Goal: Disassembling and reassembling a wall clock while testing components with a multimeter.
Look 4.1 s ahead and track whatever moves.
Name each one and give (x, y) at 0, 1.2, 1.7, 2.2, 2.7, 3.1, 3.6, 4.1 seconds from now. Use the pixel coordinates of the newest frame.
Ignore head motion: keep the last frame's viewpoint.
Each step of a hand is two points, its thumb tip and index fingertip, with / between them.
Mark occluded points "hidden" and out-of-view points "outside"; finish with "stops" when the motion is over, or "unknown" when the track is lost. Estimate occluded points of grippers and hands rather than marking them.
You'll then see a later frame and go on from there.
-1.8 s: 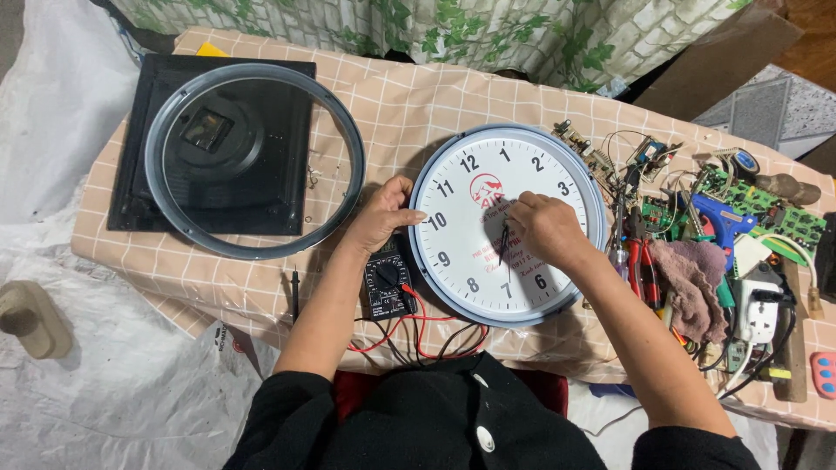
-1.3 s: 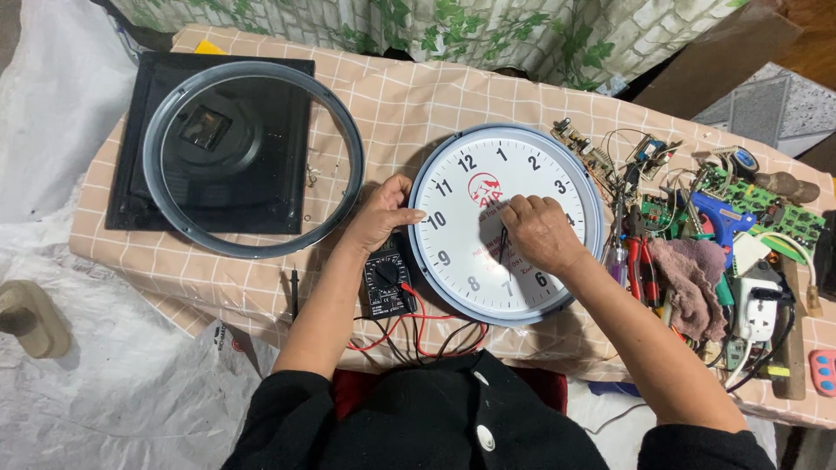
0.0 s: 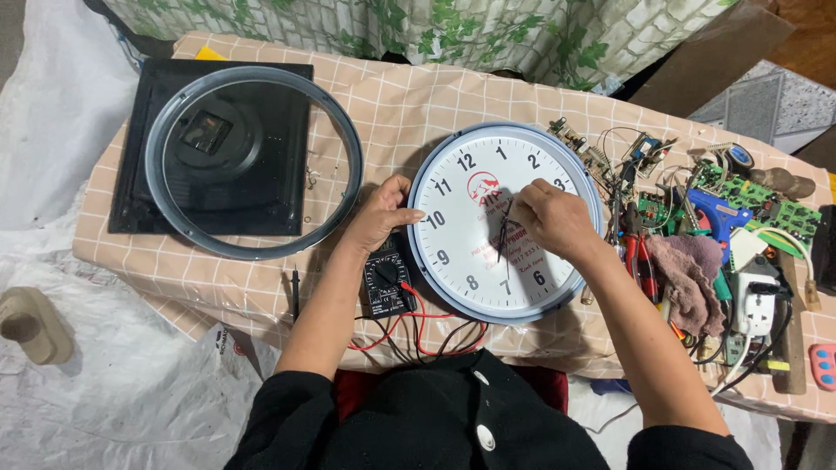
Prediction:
right hand: (520, 205)/(521, 211) (504, 210)/(511, 216) (510, 208)/(513, 220) (516, 213)/(511, 213) (508, 214)/(508, 219) (507, 213)/(511, 221) (508, 212)/(513, 222) (498, 203)/(511, 224)

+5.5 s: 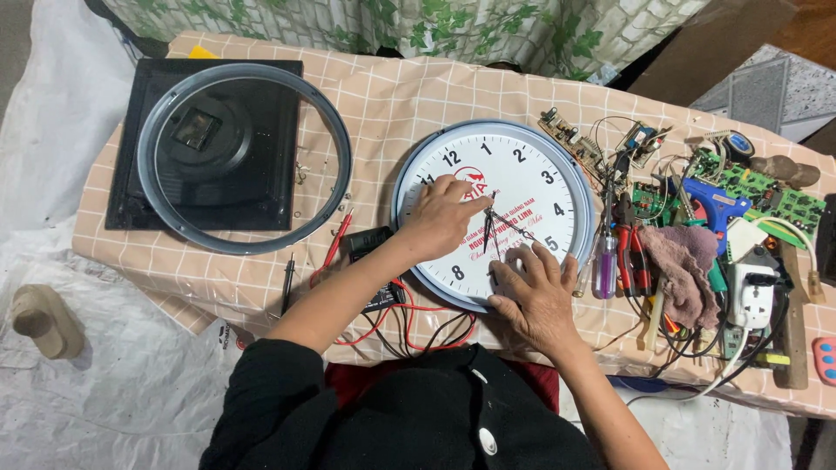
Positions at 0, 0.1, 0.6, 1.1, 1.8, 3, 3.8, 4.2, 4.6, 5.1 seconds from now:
round clock bezel ring, white front and grey back: (244, 158) (244, 158) (244, 158) (244, 158) (251, 158) (252, 161) (259, 158) (245, 136) (238, 102) (429, 158)
clear round glass clock cover: (244, 158) (244, 158) (244, 158) (244, 158) (251, 158) (252, 161) (259, 158) (245, 136) (238, 102) (429, 158)
left hand: (463, 218)/(486, 206) (465, 220)/(488, 206) (472, 214)/(490, 207) (472, 218)/(489, 203) (173, 146)/(135, 143) (164, 168)/(132, 162) (180, 165)/(178, 166) (161, 142)/(158, 141) (139, 117)/(135, 107) (306, 154)/(303, 148)
right hand: (489, 299)/(495, 264) (489, 300)/(495, 263) (498, 301)/(505, 266) (491, 320)/(505, 269) (491, 321)/(510, 275) (497, 317)/(499, 295) (495, 316)/(501, 291) (494, 315)/(502, 291) (484, 330)/(504, 285) (618, 233)/(580, 203)

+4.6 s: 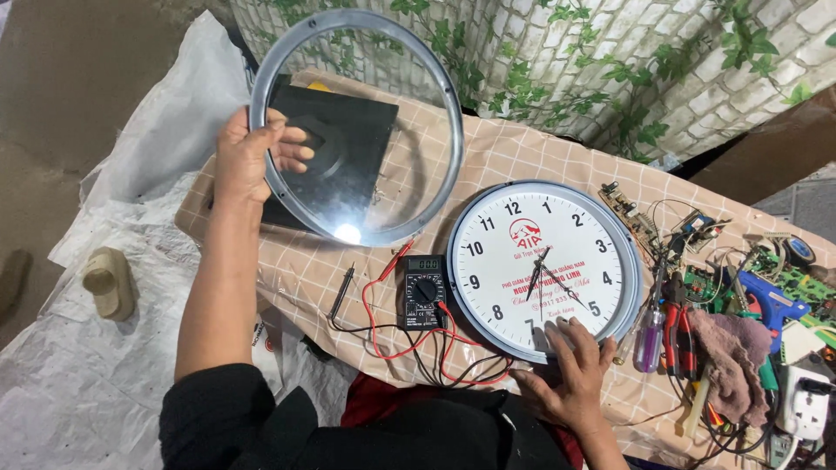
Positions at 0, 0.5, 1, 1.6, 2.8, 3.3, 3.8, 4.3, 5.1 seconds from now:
round clock bezel ring, white front and grey back: (355, 128) (503, 201) (551, 260) (596, 249) (524, 330) (545, 283) (541, 266) stops
clear round glass clock cover: (355, 128) (503, 201) (551, 260) (596, 250) (525, 330) (546, 283) (541, 269) stops
left hand: (284, 126)/(282, 118) (404, 177)/(401, 172) (464, 221)/(463, 219) (478, 229)/(477, 225) (460, 211)/(495, 210) (480, 207)/(496, 179) (486, 197)/(500, 166) stops
right hand: (519, 373)/(547, 332) (669, 302)/(633, 268) (653, 305)/(650, 297) (673, 311)/(702, 284) (584, 426)/(575, 401) (605, 350)/(598, 331) (599, 327)/(590, 310) (596, 324)/(585, 308) (597, 312)/(583, 302)

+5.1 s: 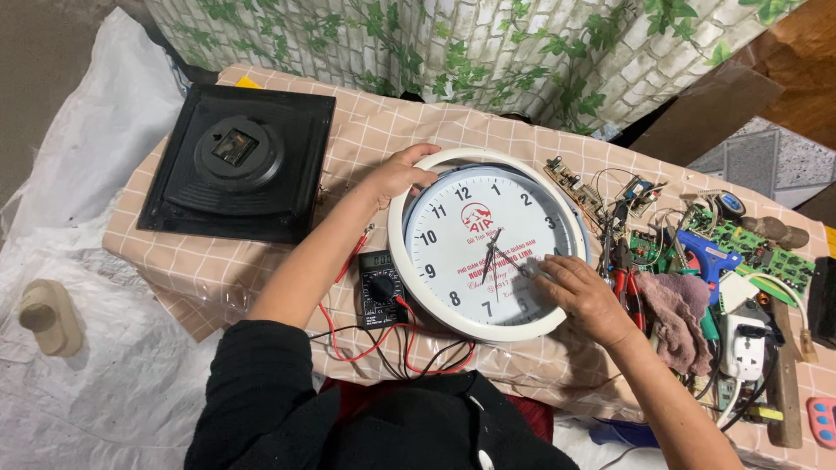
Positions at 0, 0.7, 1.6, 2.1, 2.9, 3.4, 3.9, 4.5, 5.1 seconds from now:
round clock bezel ring, white front and grey back: (487, 244) (480, 240) (471, 241) (477, 245) (487, 244) (364, 160) (283, 175) (280, 185) (280, 184)
left hand: (434, 180)/(440, 150) (423, 177)/(426, 157) (412, 180)/(416, 160) (414, 192)/(416, 173) (414, 198)/(409, 190) (278, 168)/(273, 164) (197, 186)/(193, 189) (239, 188)/(193, 168) (395, 228)/(391, 214)
right hand: (547, 285)/(533, 277) (546, 316)/(519, 261) (538, 320)/(526, 249) (550, 314)/(563, 241) (568, 301)/(590, 233) (576, 277)/(598, 233) (586, 279)/(597, 264) (558, 277)/(573, 261) (555, 276)/(564, 263)

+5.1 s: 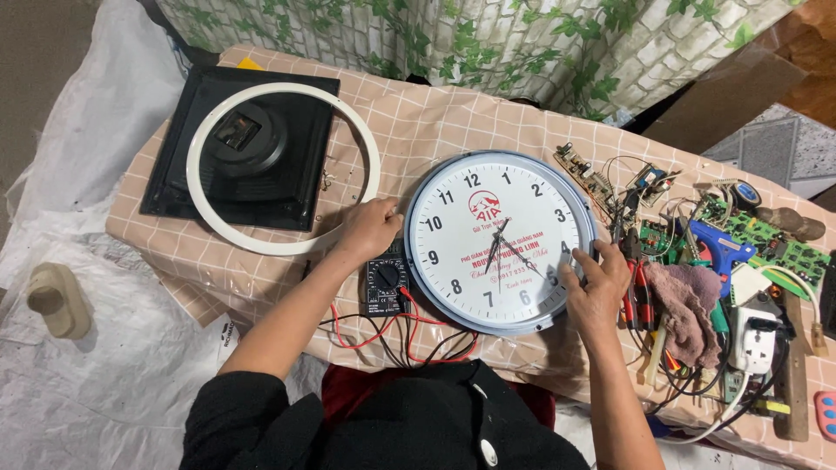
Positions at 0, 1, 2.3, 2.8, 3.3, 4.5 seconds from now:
left hand: (402, 215)/(397, 201) (425, 229)/(408, 212) (443, 240)/(413, 205) (450, 253)/(415, 206) (459, 256)/(416, 205) (435, 189)/(437, 173)
right hand: (564, 266)/(573, 253) (556, 264)/(581, 245) (570, 262)/(589, 249) (569, 265)/(594, 249) stops

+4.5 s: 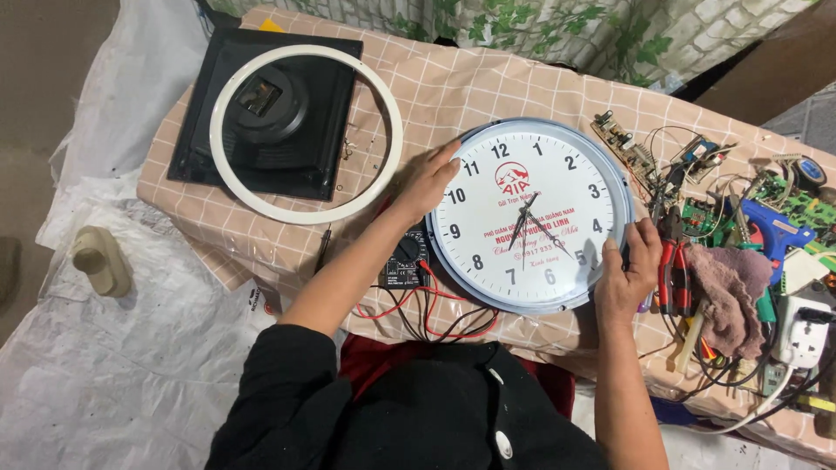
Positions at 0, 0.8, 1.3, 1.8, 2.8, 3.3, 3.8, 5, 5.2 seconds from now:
round clock bezel ring, white front and grey back: (306, 133) (306, 133) (306, 133) (306, 133) (306, 133) (309, 134) (302, 129) (536, 218) (535, 220)
left hand: (459, 160)/(462, 143) (459, 170)/(459, 141) (456, 176)/(460, 143) (492, 168)/(494, 136) (507, 124)/(501, 82) (237, 128)/(214, 130) (218, 135)/(213, 143) (462, 151)/(453, 153) (462, 159)/(453, 152)
right hand: (610, 241)/(631, 225) (617, 241)/(630, 228) (613, 249)/(629, 225) (593, 248)/(635, 219) (536, 310)/(577, 254) (570, 303)/(604, 265) (593, 304)/(624, 276) (621, 267)/(648, 246) (617, 267)/(648, 247)

